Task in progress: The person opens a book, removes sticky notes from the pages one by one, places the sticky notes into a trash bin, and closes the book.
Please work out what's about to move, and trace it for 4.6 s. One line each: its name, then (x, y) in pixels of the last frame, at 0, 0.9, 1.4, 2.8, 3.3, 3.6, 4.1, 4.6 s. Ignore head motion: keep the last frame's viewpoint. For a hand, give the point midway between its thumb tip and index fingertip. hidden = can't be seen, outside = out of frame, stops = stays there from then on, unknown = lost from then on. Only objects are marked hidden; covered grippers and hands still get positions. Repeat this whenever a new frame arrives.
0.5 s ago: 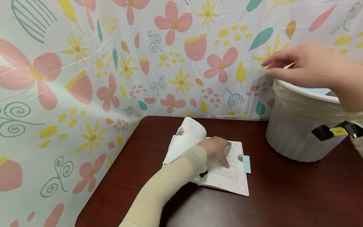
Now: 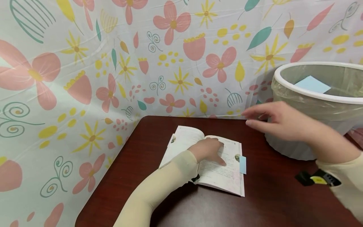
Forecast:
paperback book: (201, 160) (200, 158) (205, 157) (210, 157) stops
left hand: (230, 156) (221, 163) (225, 161) (232, 155) (224, 143) (217, 136) (205, 126) (189, 120)
right hand: (250, 122) (240, 156) (245, 151) (250, 130) (231, 125) (221, 129) (208, 142) (202, 156)

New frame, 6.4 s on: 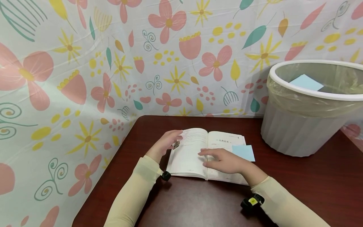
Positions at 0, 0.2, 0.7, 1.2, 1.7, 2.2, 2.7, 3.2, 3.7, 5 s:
light blue sticky note: (243, 153) (243, 153) (243, 153) (243, 153) (239, 151) (243, 153) (246, 154) (247, 155) (247, 156) (247, 159)
left hand: (188, 131) (192, 132) (207, 140) (225, 151) (236, 151) (238, 155) (239, 156) stops
right hand: (206, 159) (213, 152) (232, 145) (248, 147) (252, 146) (254, 148) (254, 149) (250, 149) (250, 150) (249, 153)

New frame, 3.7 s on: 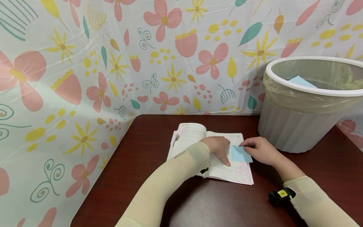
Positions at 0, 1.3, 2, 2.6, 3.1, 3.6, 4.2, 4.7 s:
light blue sticky note: (241, 154) (240, 157) (241, 159) (240, 159) (240, 161) (240, 162) (242, 164) (248, 158)
right hand: (248, 147) (247, 150) (246, 150) (245, 151) (244, 153) (243, 154) (241, 151) (244, 147)

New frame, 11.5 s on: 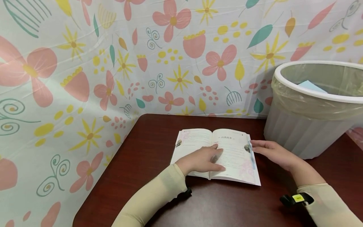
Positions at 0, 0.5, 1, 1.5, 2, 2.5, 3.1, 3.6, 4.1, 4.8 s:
paperback book: (211, 154) (214, 154) (215, 153) (211, 151) (203, 152) (199, 151) (195, 149) (193, 151) (195, 153) (198, 154)
left hand: (230, 158) (234, 161) (235, 158) (229, 148) (216, 131) (203, 125) (189, 124) (190, 131) (193, 136) (197, 136)
right hand: (256, 145) (261, 141) (261, 135) (248, 129) (223, 130) (205, 138) (197, 156) (198, 163) (201, 165) (208, 157)

